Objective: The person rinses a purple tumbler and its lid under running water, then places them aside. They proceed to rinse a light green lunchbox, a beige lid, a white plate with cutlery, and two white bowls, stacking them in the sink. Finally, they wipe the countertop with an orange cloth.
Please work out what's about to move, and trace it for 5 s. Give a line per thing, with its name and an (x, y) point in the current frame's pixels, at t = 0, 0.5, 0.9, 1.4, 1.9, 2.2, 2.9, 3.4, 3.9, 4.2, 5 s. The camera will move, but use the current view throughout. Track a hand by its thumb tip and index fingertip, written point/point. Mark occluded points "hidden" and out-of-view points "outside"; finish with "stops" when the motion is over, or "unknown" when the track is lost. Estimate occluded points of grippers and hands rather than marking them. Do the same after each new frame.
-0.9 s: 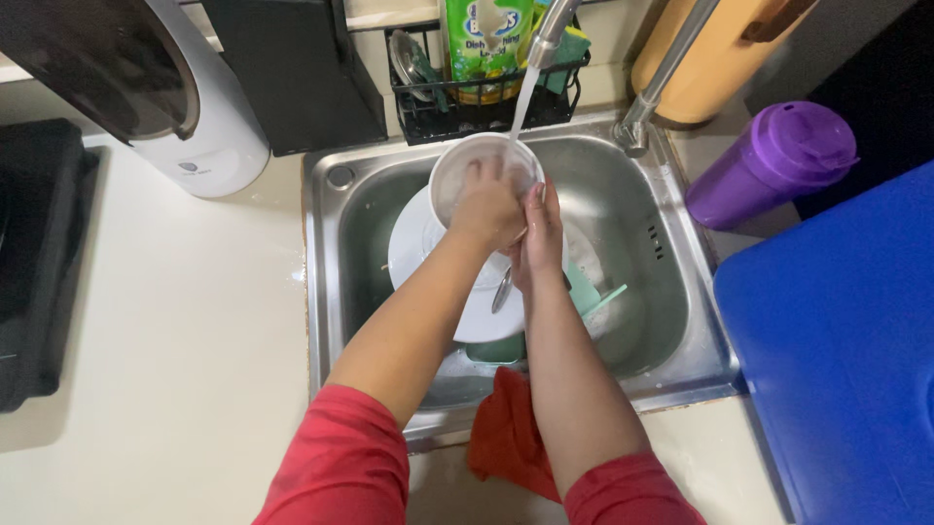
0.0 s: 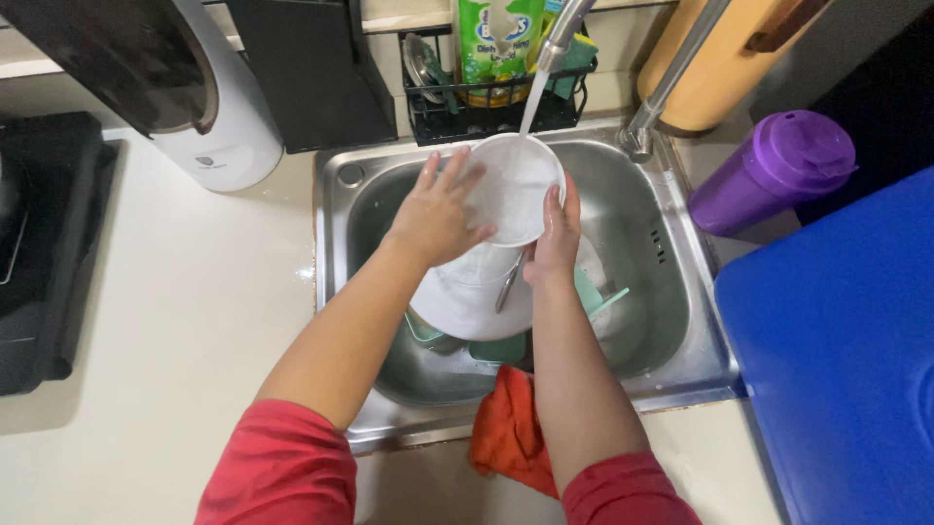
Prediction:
white bowl: (511, 190) (520, 190) (401, 166) (221, 246) (228, 267) (237, 256) stops
metal spoon: (511, 277) (511, 277) (511, 277) (511, 277) (511, 277) (529, 261) (528, 226) (523, 190) (517, 167) (501, 153) (216, 283)
left hand: (491, 231)/(477, 205) (491, 226)/(506, 162) (363, 203)/(368, 146) (157, 262)/(157, 259) (172, 286)/(163, 280) (350, 255)/(342, 234) (537, 184)/(541, 145) (520, 124)/(534, 129) (516, 147)/(531, 159) (509, 162)/(523, 168) (231, 271)/(215, 272)
right hand: (555, 190)/(559, 170) (489, 227)/(492, 204) (504, 236)/(511, 212) (504, 249)/(510, 222) (518, 237)/(521, 213) (559, 236)/(578, 213) (560, 194)/(577, 173) (531, 196)/(525, 198) (529, 195)/(524, 195) (517, 200)/(507, 204) (524, 245)/(533, 223)

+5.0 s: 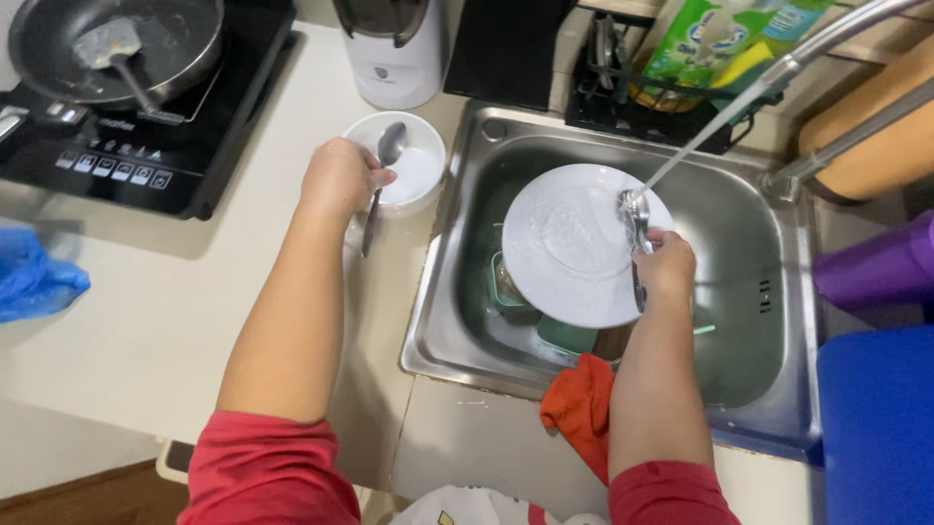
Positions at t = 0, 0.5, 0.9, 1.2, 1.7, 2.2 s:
metal fork: (642, 245) (661, 228) (672, 196) (673, 200) (662, 203) (659, 164)
left hand: (392, 177)/(377, 174) (405, 161)/(383, 159) (690, 186)/(675, 143) (698, 152)/(691, 170) (687, 150)/(685, 155) (666, 149)/(673, 168)
right hand: (636, 256)/(652, 239) (653, 242)/(664, 232) (668, 216)/(670, 209) (676, 218)/(674, 213) (664, 216)/(658, 213) (649, 213)/(634, 218)

